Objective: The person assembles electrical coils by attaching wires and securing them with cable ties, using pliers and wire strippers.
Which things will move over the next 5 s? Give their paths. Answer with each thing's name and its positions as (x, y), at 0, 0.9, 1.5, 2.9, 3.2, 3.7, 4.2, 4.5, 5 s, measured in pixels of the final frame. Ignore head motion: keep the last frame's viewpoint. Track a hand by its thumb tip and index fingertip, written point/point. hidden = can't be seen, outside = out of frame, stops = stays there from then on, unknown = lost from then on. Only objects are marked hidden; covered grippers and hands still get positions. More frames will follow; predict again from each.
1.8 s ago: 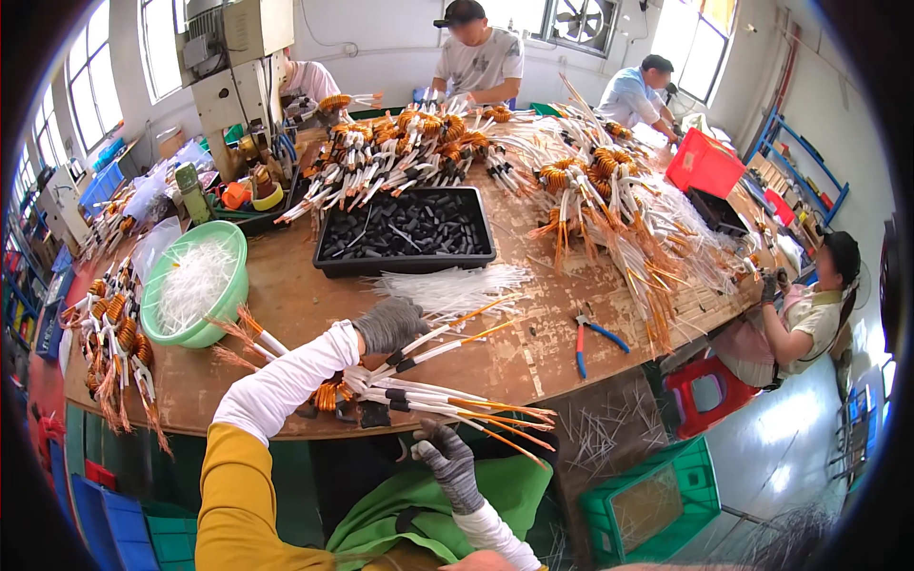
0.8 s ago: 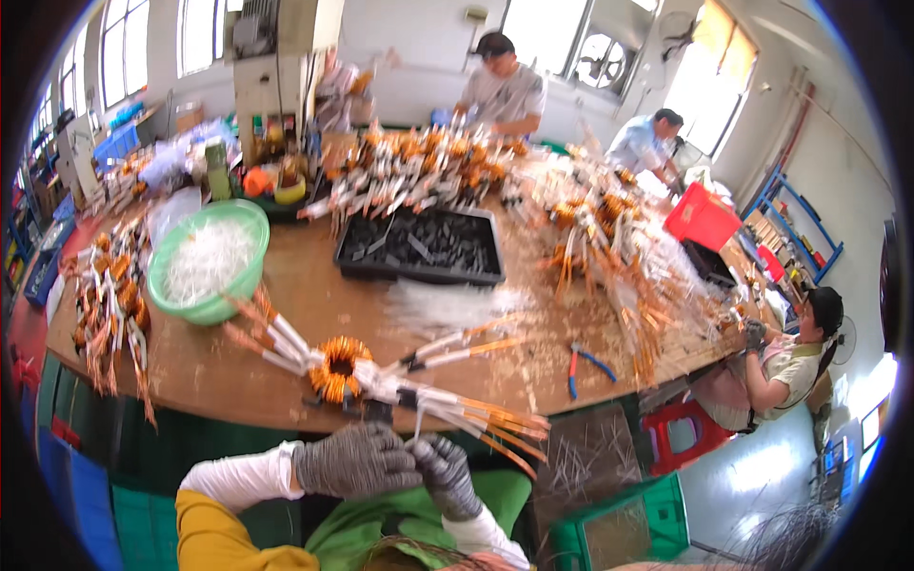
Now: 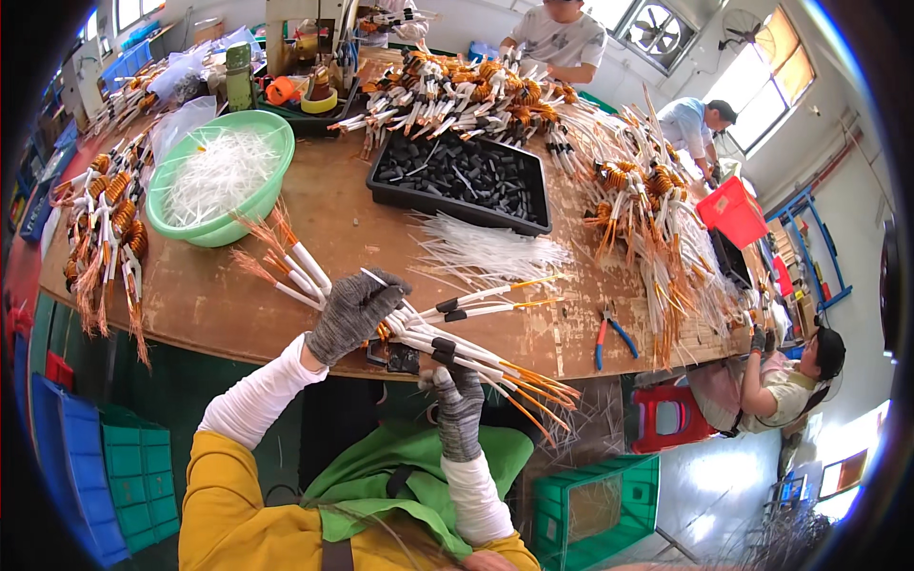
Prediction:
copper coil with white-sleeved leads: (366, 320) (361, 301) (361, 301) (368, 307) (367, 308) (366, 307) (366, 306) (367, 304) (363, 316)
white cable tie: (376, 278) (372, 287) (387, 284) (412, 374) (411, 385) (417, 388) (420, 368) (413, 361) (409, 381)
left hand: (399, 294)/(404, 290) (401, 305)/(408, 299) (414, 306)/(419, 300) (432, 353)/(443, 338) (433, 370)/(445, 358) (420, 375)/(445, 368) (430, 352)/(439, 326) (428, 346)/(437, 329) (439, 279)/(444, 270)
right hand: (444, 368)/(447, 350) (445, 347)/(443, 338) (452, 365)/(457, 352) (446, 377)/(429, 367) (445, 377)/(428, 368) (425, 379)/(419, 379) (414, 398)/(408, 408) (384, 391)/(388, 405) (422, 418)/(408, 428)

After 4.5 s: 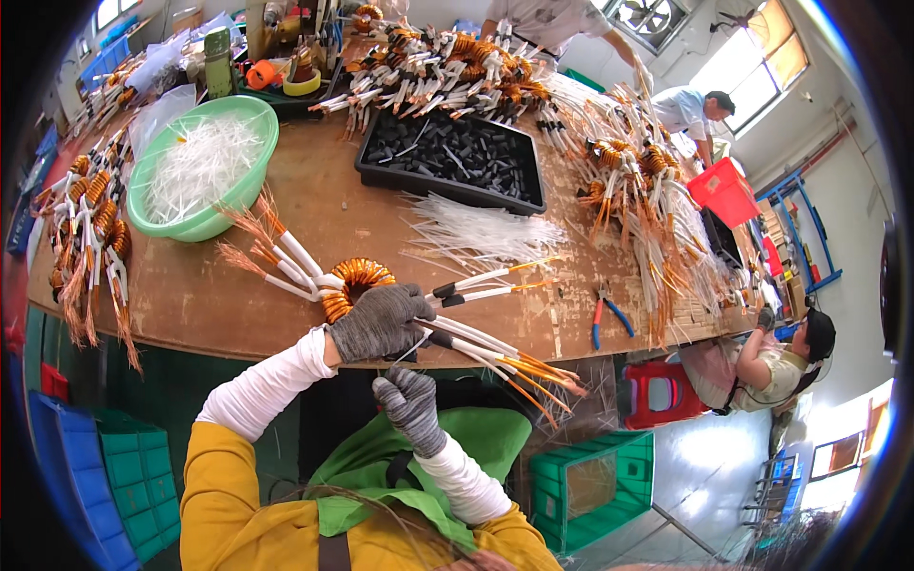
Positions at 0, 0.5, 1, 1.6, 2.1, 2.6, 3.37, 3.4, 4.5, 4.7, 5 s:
white cable tie: (410, 351) (413, 374) stops
white cable tie: hidden hidden hidden hidden (449, 355) (410, 347) (445, 289) (442, 294) (446, 349) (445, 352) (435, 370)
left hand: (423, 333)/(431, 315) (429, 262)/(434, 253) (429, 274)/(428, 262) (413, 262)/(411, 252) (399, 322)/(404, 307) (424, 353)/(429, 337) (457, 310)/(460, 306) (456, 319)/(461, 315) (441, 370)/(457, 360) (431, 379)/(454, 369) (442, 358)/(461, 347)
right hand: (380, 382)/(385, 395) (420, 406)/(406, 417) (425, 414)/(411, 423) (424, 425)/(411, 432) (496, 352)/(438, 372) (417, 389)/(414, 384) (462, 357)/(449, 352) (462, 358)/(449, 353) (447, 371)/(440, 371) (441, 376)/(441, 379) (429, 385)/(426, 390)

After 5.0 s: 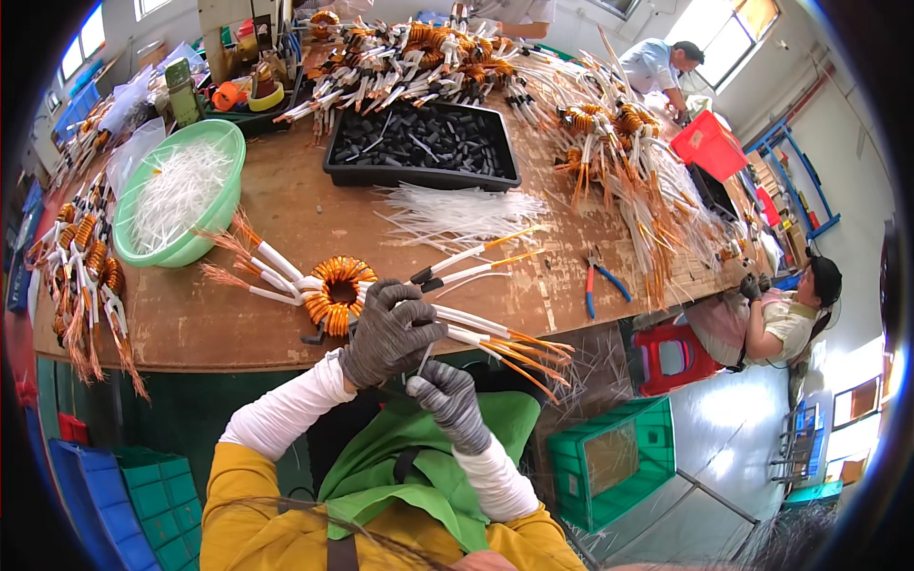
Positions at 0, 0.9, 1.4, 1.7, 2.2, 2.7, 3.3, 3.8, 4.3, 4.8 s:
left hand: (430, 346)/(447, 333) (433, 350)/(446, 323) (434, 336)/(450, 314) (442, 345)/(449, 329) (426, 338)/(434, 319) (436, 337)/(437, 317) (435, 339)/(442, 302) (408, 322)/(426, 307) (412, 333)/(428, 323) (389, 325)/(407, 314)
right hand: (421, 375)/(420, 380) (390, 353)/(400, 353) (466, 351)/(468, 321) (469, 352)/(460, 346) (461, 340)/(466, 337) (491, 341)/(497, 339) (618, 332)/(621, 325) (455, 334)/(458, 322) (451, 346)/(460, 347) (513, 286)/(518, 275)

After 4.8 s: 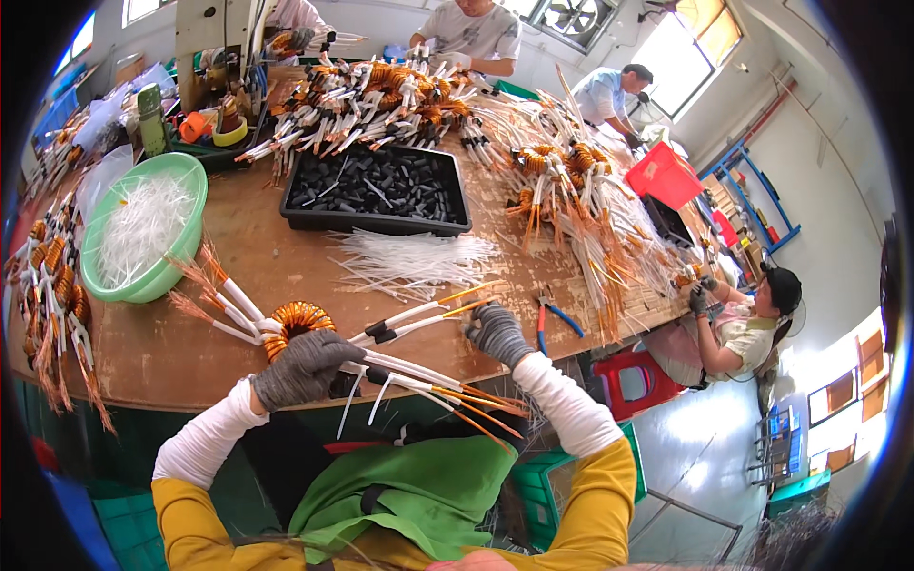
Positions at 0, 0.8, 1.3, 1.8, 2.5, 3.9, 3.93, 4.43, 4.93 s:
white cable tie: hidden (328, 290) (348, 323) (353, 331) (318, 297) (369, 353) (370, 353) (373, 338) (377, 347)
left hand: (348, 368)/(364, 358) (374, 304)/(390, 288) (366, 315)/(372, 308) (385, 331)/(389, 325) (357, 296)/(370, 284) (378, 339)/(380, 323) (379, 340)/(382, 324) (386, 356)/(391, 337) (381, 365)/(386, 350)
right hand: (470, 326)/(474, 315) (415, 327)/(417, 328) (409, 341)/(403, 342) (397, 344)/(397, 342) (400, 347)/(397, 335) (401, 358)/(389, 354) (401, 358)/(389, 355) (396, 362)/(387, 358) (390, 369)/(394, 371)

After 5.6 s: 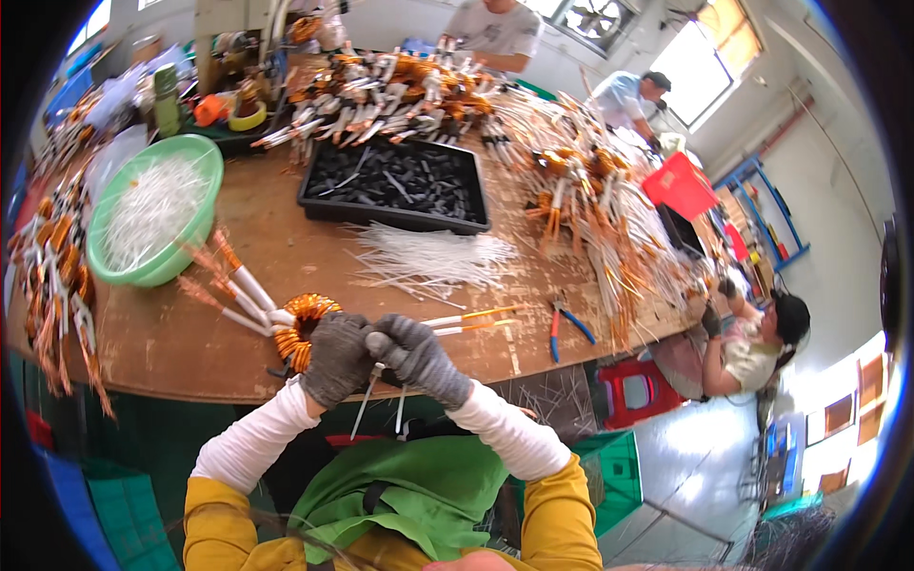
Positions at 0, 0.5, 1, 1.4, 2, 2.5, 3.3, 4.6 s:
white cable tie: hidden hidden hidden (510, 237) (377, 263) (411, 316) (407, 355) (405, 352)
left hand: (383, 346)/(375, 339) (379, 348)/(376, 340) (382, 346)/(380, 337) (370, 314)/(375, 292) (381, 257)/(383, 255) (406, 302)/(414, 304) (409, 338)/(417, 328) (413, 350)/(421, 322)
right hand: (374, 341)/(373, 340) (429, 294)/(432, 288) (472, 305)/(475, 300) (552, 286)/(552, 278) (431, 360)/(423, 352) (428, 349)/(412, 347) (428, 356)/(411, 353) (422, 348)/(414, 346)

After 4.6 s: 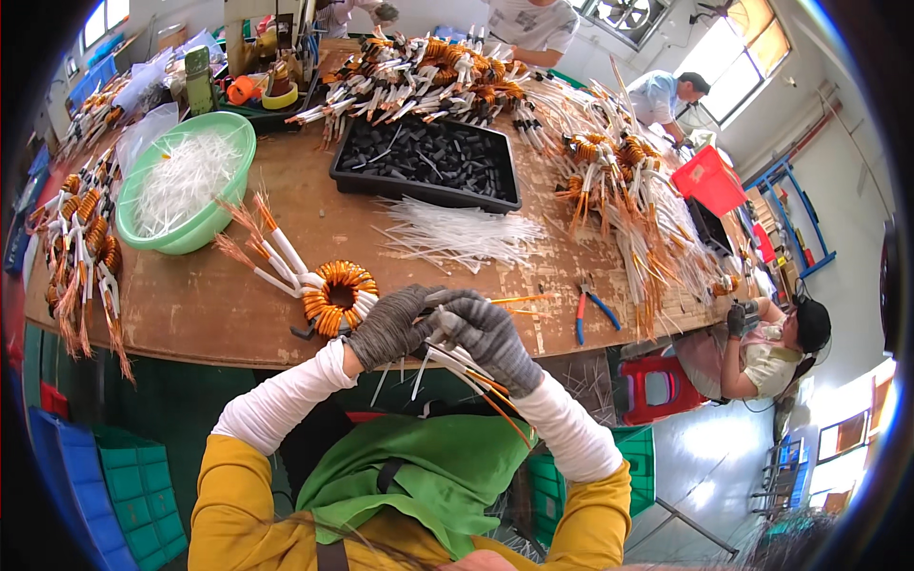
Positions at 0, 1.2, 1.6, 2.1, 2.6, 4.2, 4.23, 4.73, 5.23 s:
red and blue handled cutting pliers: (590, 308) (590, 308) (590, 308) (590, 308) (590, 308) (591, 299) (593, 299) (592, 306) (476, 306)
left hand: (440, 322)/(450, 295) (445, 320)/(454, 302) (426, 305)/(439, 279) (417, 318)/(419, 309) (421, 324)/(415, 316) (381, 387)/(382, 316) (393, 391)/(391, 317) (445, 337)/(449, 318) (428, 337)/(432, 324)
right hand: (449, 316)/(441, 316) (485, 309)/(477, 294) (485, 310)/(483, 312) (458, 321)/(437, 294) (461, 322)/(449, 303) (585, 312)/(608, 302) (591, 311)/(610, 304) (597, 321)/(613, 287) (513, 322)/(504, 279)

